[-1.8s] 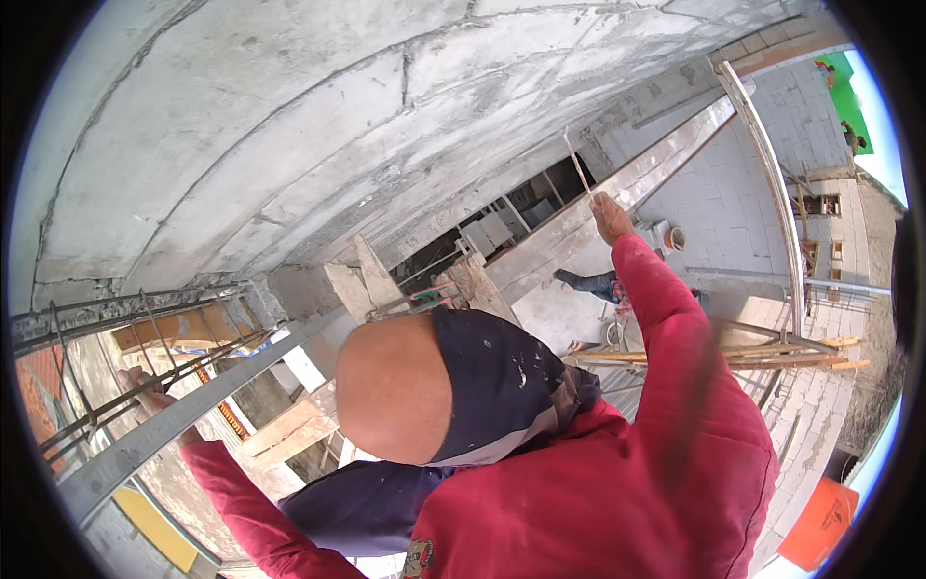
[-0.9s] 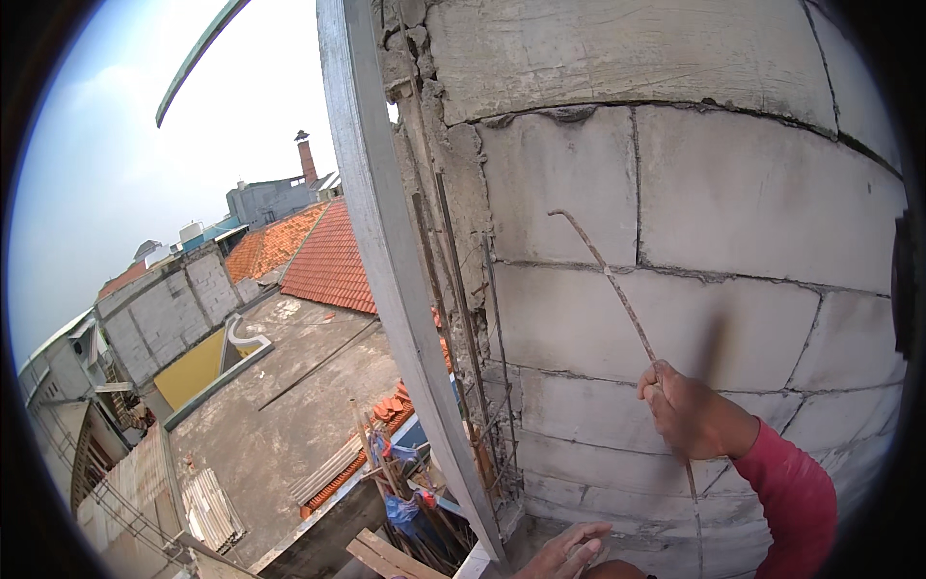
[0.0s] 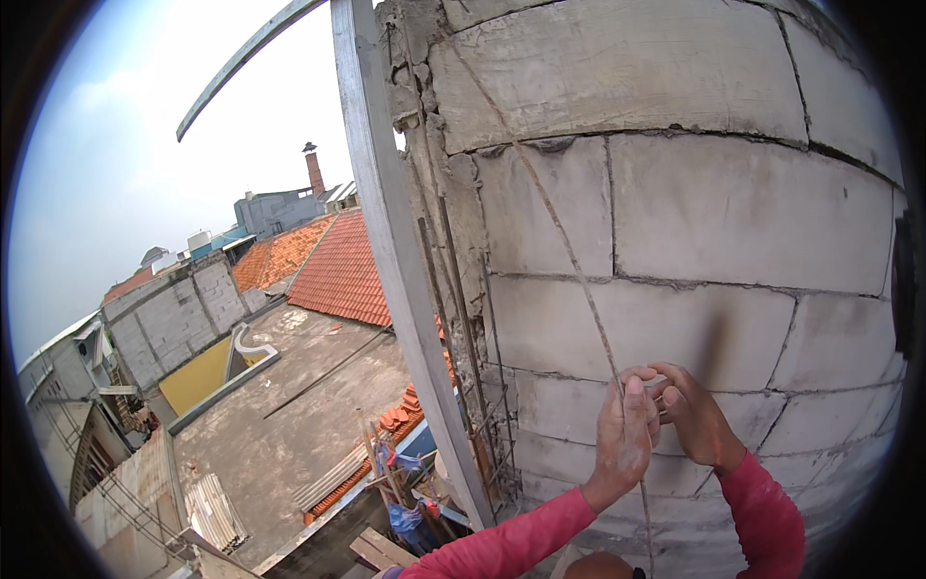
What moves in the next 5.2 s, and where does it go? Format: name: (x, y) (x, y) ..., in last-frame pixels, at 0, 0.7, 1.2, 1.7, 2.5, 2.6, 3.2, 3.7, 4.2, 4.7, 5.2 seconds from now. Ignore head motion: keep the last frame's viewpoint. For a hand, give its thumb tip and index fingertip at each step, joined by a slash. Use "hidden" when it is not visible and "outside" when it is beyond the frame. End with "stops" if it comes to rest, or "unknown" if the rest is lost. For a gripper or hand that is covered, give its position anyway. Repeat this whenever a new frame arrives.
thin hooked rebar rod: (600, 330) (596, 317) (592, 322) (531, 340) (480, 271) (484, 271) (534, 230) (573, 202) (689, 308) (734, 446) (792, 491)
left hand: (630, 377)/(653, 371) (564, 247)/(601, 237) (577, 311)/(561, 272) (373, 433)/(393, 423) (461, 459)/(463, 448) (446, 459)/(451, 449) (484, 445)/(491, 434) (573, 289)/(525, 245) (648, 280)/(667, 281) (750, 449)/(765, 459) (690, 495)/(682, 511)
right hand: (669, 387)/(654, 369) outside (624, 449)/(620, 470) (500, 243)/(499, 261) (436, 84)/(438, 93) (435, 80)/(433, 89) (509, 177)/(500, 184) (699, 449)/(704, 463) unknown

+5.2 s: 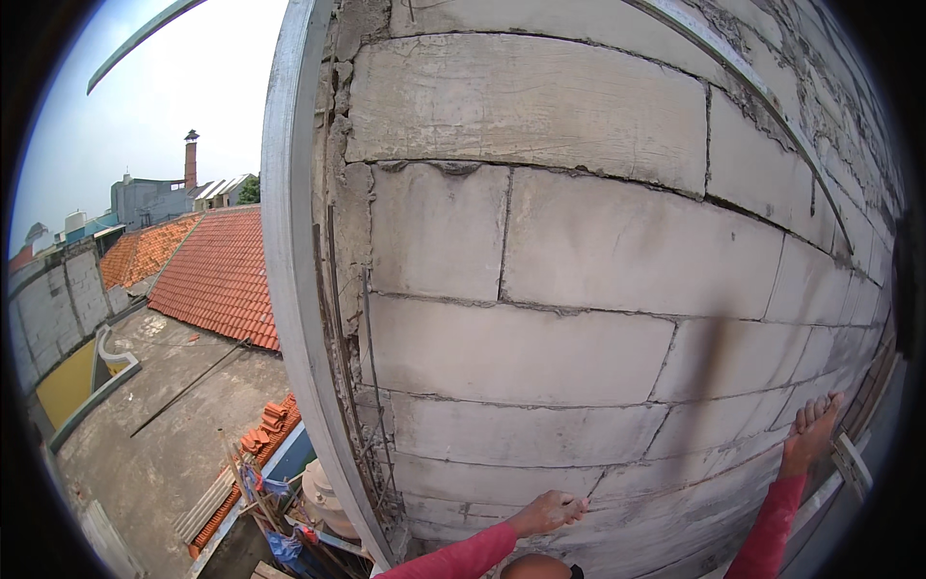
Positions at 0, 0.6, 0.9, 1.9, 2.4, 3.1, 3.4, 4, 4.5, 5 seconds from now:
thin hooked rebar rod: (694, 482) (624, 263) (438, 331) (437, 327) (356, 309) (342, 357) (357, 390) (339, 355) (363, 331) (360, 299)
left hand: (588, 499)/(582, 515) (576, 448)/(584, 449) (522, 461)/(552, 453) (389, 382)/(389, 351) (336, 503)/(345, 496) (389, 522)/(393, 518) (391, 519)/(393, 516) (399, 493)/(378, 482) (388, 460)/(376, 450) (385, 454)/(380, 444)
right hand: (840, 394)/(829, 393) (620, 481)/(616, 486) (568, 510)/(568, 513) (477, 415)/(474, 425) (329, 169)/(321, 177) (324, 227)/(321, 222) (336, 289)/(328, 296) (338, 376)/(347, 385) (360, 376)/(369, 381) (356, 312)/(370, 304)

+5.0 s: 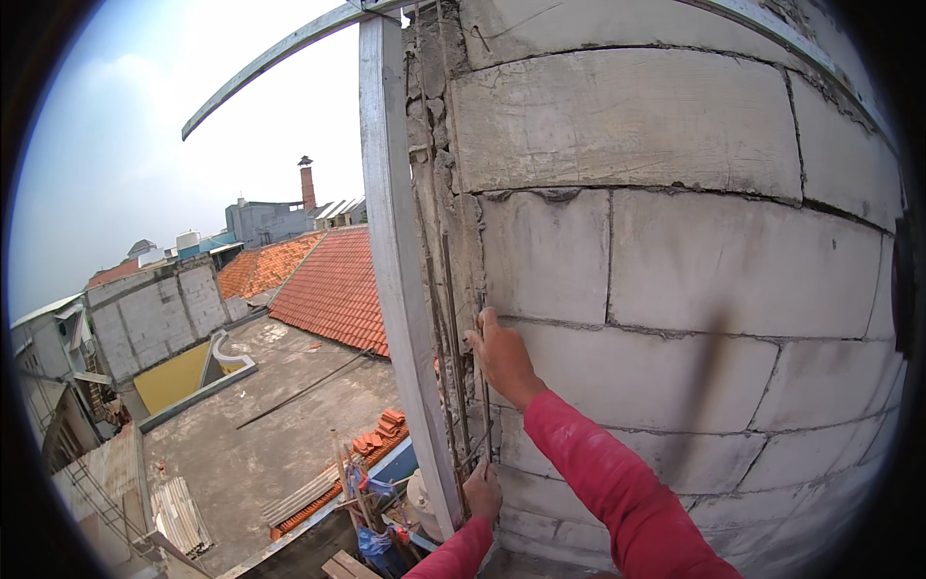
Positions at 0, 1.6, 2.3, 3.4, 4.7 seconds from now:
thin hooked rebar rod: (477, 318) (475, 393) hidden hidden hidden
left hand: (488, 465)/(485, 455) (488, 459)/(482, 464) (494, 458)/(490, 463) (491, 468)/(479, 461) outside
right hand: (471, 332)/(485, 324) (466, 308)/(462, 309) (557, 558)/(558, 554) outside outside

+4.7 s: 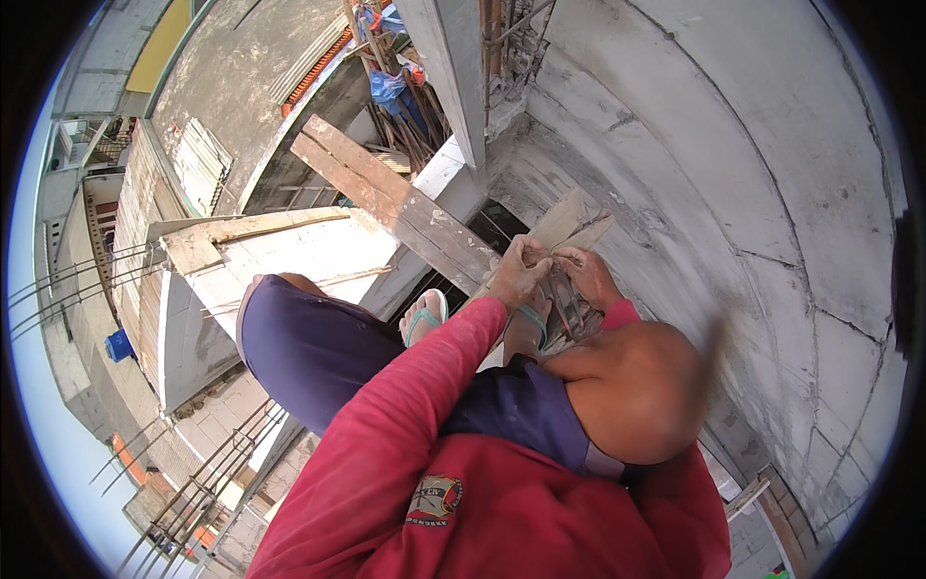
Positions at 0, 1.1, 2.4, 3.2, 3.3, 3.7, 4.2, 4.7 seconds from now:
bundle of dark tie wire: hidden (328, 499) (328, 499) (333, 514) (327, 529) (298, 518) (285, 500) (295, 501)
left hand: (550, 260)/(542, 250) (377, 437)/(371, 438) (393, 441)/(388, 446) (358, 522)/(363, 520) (344, 543)/(349, 541) (310, 516)/(309, 510) (295, 491)/(296, 480) (319, 487)/(320, 481)
right hand: (562, 260)/(558, 250) (596, 238)/(594, 210) (376, 241)/(361, 237) (360, 269)/(353, 263) (346, 292)/(340, 286) (314, 476)/(308, 474) (304, 470)/(308, 464) (281, 459)/(296, 456)

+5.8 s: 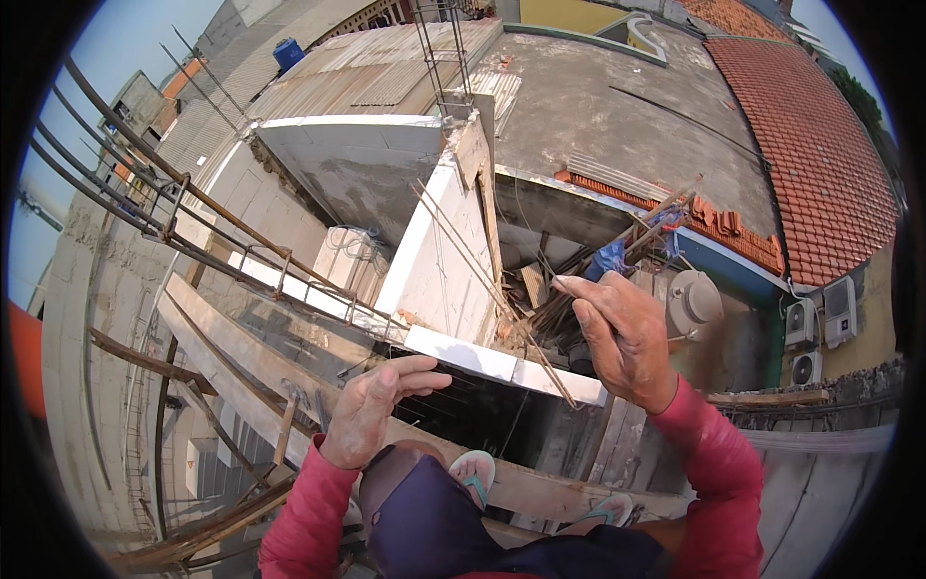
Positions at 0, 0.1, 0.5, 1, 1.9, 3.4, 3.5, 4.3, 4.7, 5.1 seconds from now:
single strand of tie wire: (551, 274) (508, 330) (548, 353) (708, 337) (679, 390) (667, 389) (667, 389) (646, 252) (618, 242) (550, 270)
left hand: (378, 372)/(415, 373) (464, 304)/(503, 305) (571, 184)/(582, 197) (691, 330)/(691, 338) (673, 382)/(673, 389) (663, 393)/(666, 406) (664, 390)/(667, 404) (476, 111)/(490, 110) (441, 95)/(454, 92) (428, 90)/(442, 86)
right hand: (577, 307)/(566, 286) (531, 365)/(517, 341) (543, 468)/(539, 450) (742, 342)/(740, 307) (710, 384)/(706, 361) (681, 381)/(676, 385) (680, 380)/(675, 384) (737, 414)/(731, 410) (717, 437)/(712, 434) (645, 497)/(649, 490)

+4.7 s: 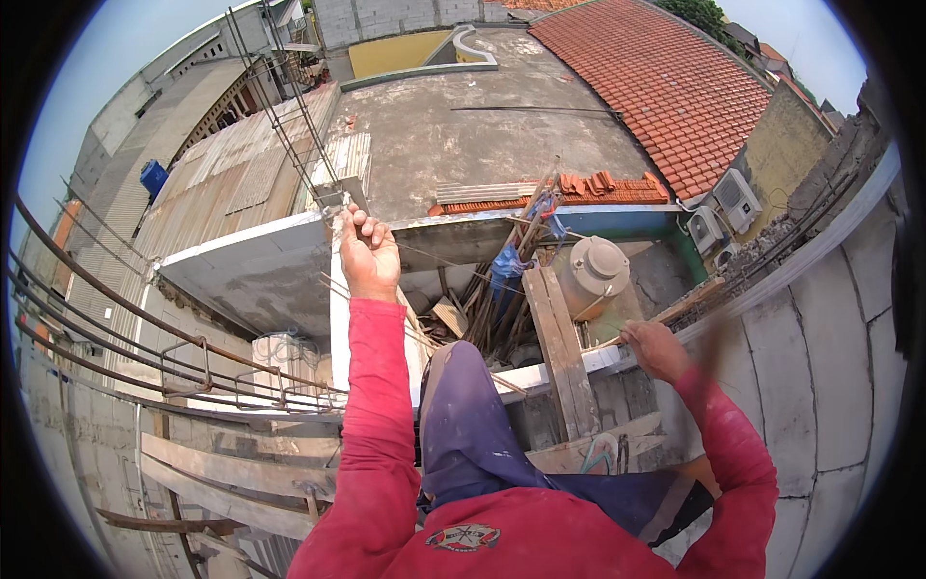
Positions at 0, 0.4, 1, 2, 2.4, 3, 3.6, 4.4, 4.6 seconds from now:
single strand of tie wire: (485, 275) (452, 309) (488, 276) (521, 329) (499, 340) (497, 324) (448, 365) (489, 306) (516, 320)
left hand: (336, 217)/(343, 211) (325, 216)/(333, 209) (326, 241)/(329, 238) (472, 288)/(486, 284) (454, 279)/(459, 281) (405, 251)/(415, 251) (369, 237)/(378, 237) (398, 254)/(410, 254) (407, 272)/(422, 279)
right hand: (607, 353)/(608, 354) (589, 412)/(593, 409) (630, 356)/(623, 355) (555, 381)/(550, 372) (545, 388)/(540, 375) (597, 396)/(580, 404) (538, 471)/(534, 489) (590, 347)/(588, 351) (641, 337)/(624, 349)

